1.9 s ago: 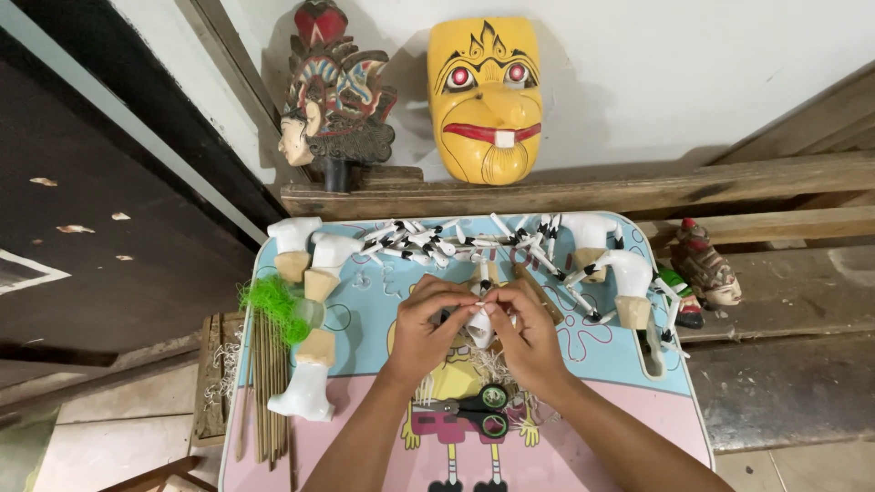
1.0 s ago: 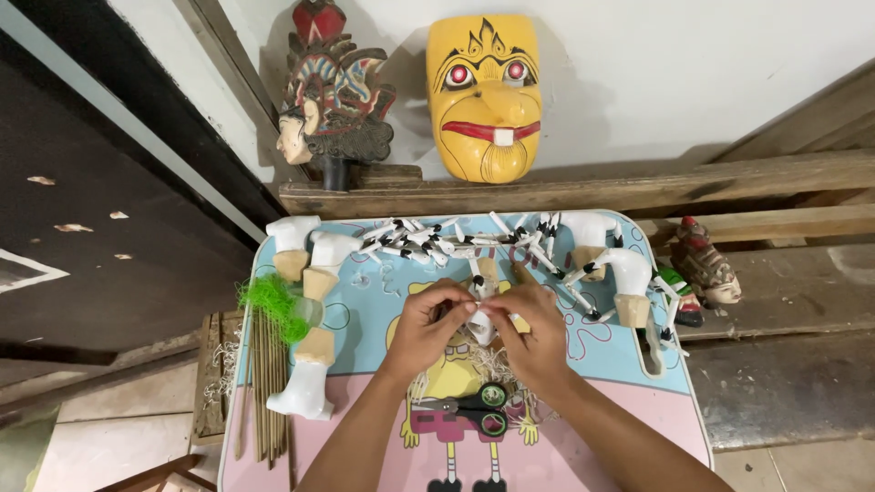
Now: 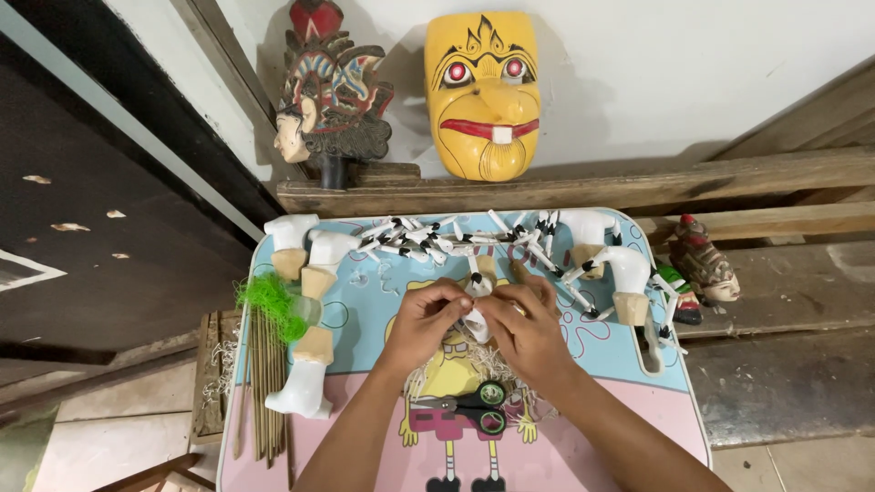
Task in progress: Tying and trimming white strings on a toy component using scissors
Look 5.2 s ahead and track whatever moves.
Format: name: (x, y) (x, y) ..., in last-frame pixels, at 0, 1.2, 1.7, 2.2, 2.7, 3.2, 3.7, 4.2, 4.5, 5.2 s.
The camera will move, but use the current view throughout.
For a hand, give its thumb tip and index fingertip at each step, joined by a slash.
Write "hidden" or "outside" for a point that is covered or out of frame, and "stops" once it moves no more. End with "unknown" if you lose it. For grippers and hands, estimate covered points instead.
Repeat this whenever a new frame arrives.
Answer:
left hand: (472, 301)/(472, 310) (483, 311)/(479, 294) (482, 310)/(478, 297) stops

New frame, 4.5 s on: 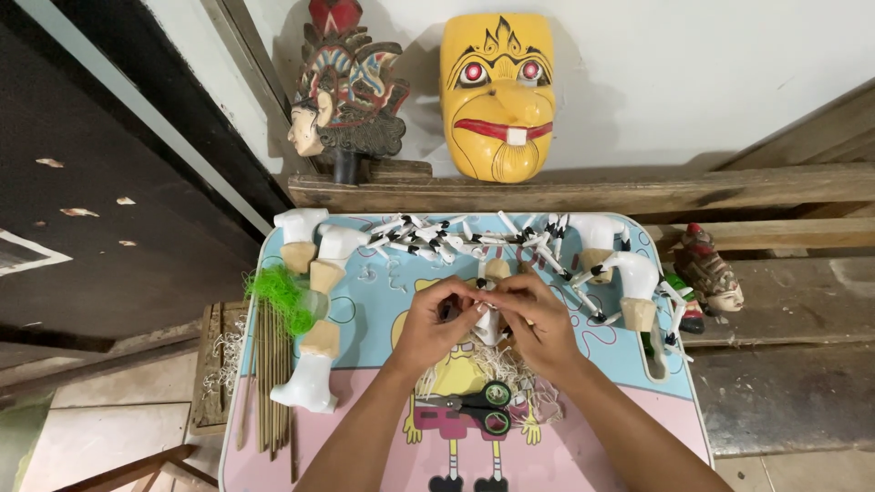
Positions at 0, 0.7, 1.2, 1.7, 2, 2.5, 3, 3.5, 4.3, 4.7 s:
right hand: (500, 301)/(482, 290) (493, 305)/(487, 300) (498, 304)/(495, 301) (493, 304)/(490, 299) (494, 304)/(491, 299) (496, 303)/(493, 301) stops

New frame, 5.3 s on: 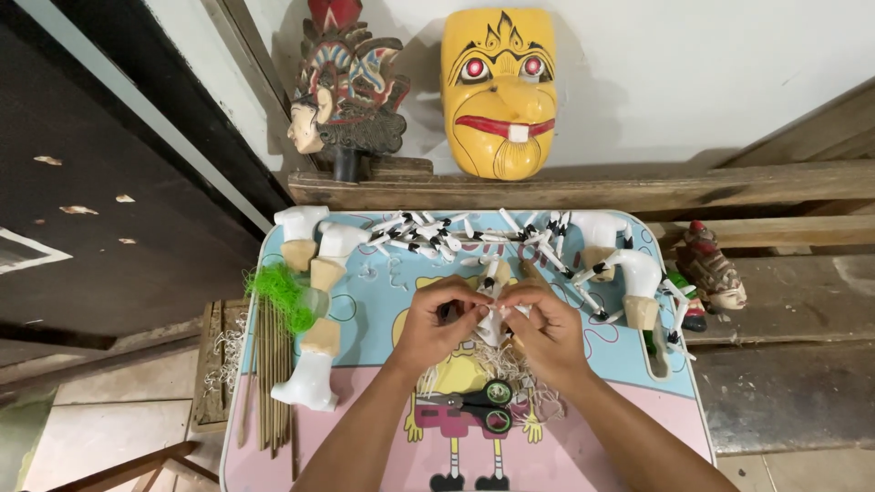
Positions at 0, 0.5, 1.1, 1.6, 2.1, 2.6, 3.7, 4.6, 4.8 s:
white puppet torso with jointed arms: (491, 316) (485, 306) (496, 298) (496, 273) (493, 271) (497, 268) (501, 262) stops
left hand: (488, 311)/(490, 306) (478, 296)/(478, 297) (471, 293)/(471, 296) (475, 295)/(477, 290) (472, 301)/(474, 297) (472, 300)/(472, 298) (464, 296)/(469, 297) (460, 299)/(464, 289) (458, 297)/(462, 294)
right hand: (500, 309)/(498, 305) (486, 321)/(492, 274) (483, 315)/(484, 281) (488, 306)/(479, 291) (481, 306)/(479, 299) (484, 302)/(484, 302) (481, 301)/(477, 298) (487, 316)/(482, 309) (481, 381)/(485, 372)

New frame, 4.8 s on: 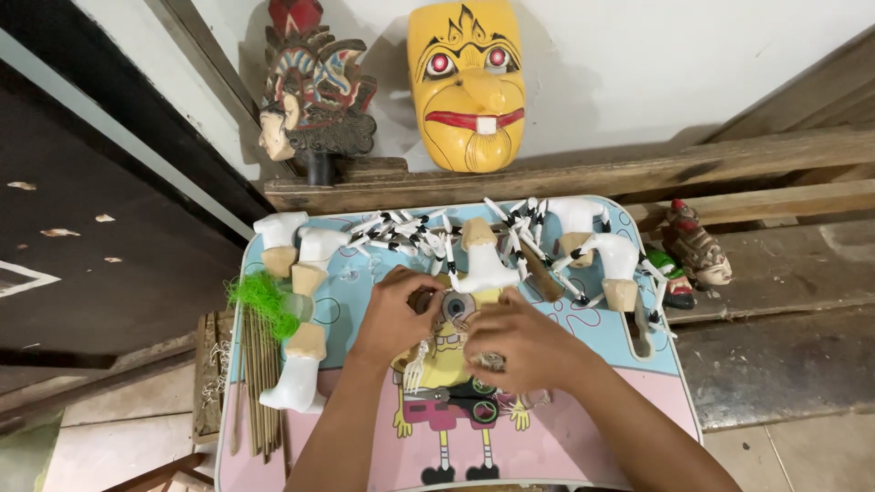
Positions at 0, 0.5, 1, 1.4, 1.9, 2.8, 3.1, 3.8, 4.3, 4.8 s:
black and green scissors: (459, 395) (458, 398) (457, 401) (479, 366) (481, 325) (482, 330) (478, 326) stops
right hand: (464, 373)/(468, 365) (476, 414)/(472, 390) (481, 404)/(472, 389) (505, 377)/(472, 366) (508, 351)/(483, 334) (499, 340)/(486, 351) (484, 336)/(474, 347) (484, 330)/(473, 339) (481, 333)/(472, 339) (474, 337)/(471, 342)

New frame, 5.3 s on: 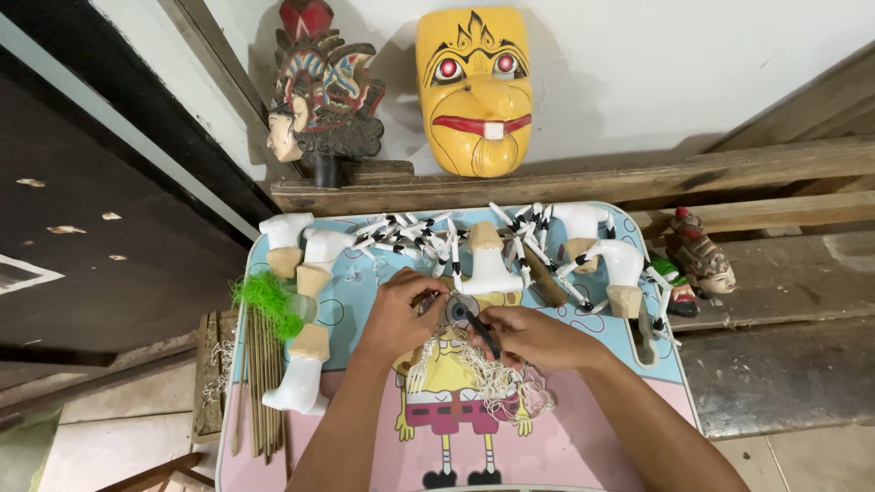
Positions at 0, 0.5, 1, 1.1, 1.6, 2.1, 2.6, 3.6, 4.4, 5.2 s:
black and green scissors: (479, 327) (479, 325) (479, 323) (478, 323) (478, 320) (479, 318) (479, 318) (488, 334) (505, 354) (504, 348)
left hand: (444, 294)/(447, 292) (441, 290)/(446, 290) (442, 293)/(442, 290) (442, 293)/(442, 288) (441, 290)/(442, 287) (442, 289)/(440, 287) (443, 287)/(441, 284) (430, 284)/(437, 276) (438, 290)/(441, 278) (445, 296)/(453, 285)
right hand: (483, 340)/(475, 346) (483, 340)/(475, 343) (478, 336)/(475, 340) (480, 333)/(475, 340) (473, 334)/(471, 340) (478, 330)/(475, 338) (476, 329)/(472, 338) (510, 361)/(498, 321) (523, 371)/(519, 355) (495, 305)/(492, 267)

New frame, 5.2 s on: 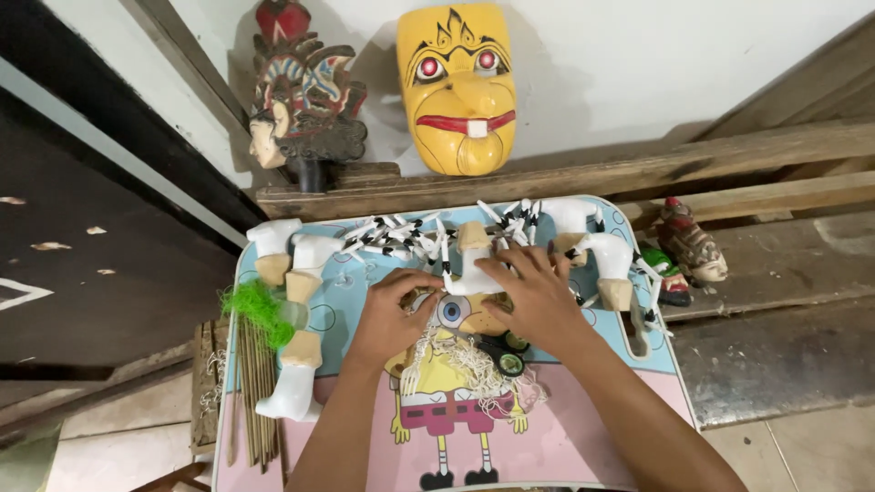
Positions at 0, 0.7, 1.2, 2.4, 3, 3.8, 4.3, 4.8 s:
white puppet torso with jointed arms: (476, 262) (494, 267) (491, 257) (492, 248) (491, 242) stops
small white puppet arm piece: hidden hidden hidden hidden hidden (410, 261) (422, 262) (473, 300)
left hand: (436, 297)/(443, 286) (432, 294)/(425, 261) (457, 303)/(449, 270) (432, 290)/(440, 275) (432, 289)/(441, 280) (390, 268)/(405, 259) (413, 270)/(419, 256) (462, 306)/(469, 298)
right hand: (487, 304)/(482, 266) (499, 290)/(514, 250) (498, 275)/(524, 243) (497, 270)/(533, 236) (499, 266)/(535, 230) (525, 270)/(541, 254) (524, 270)/(533, 263) (477, 308)/(475, 294)

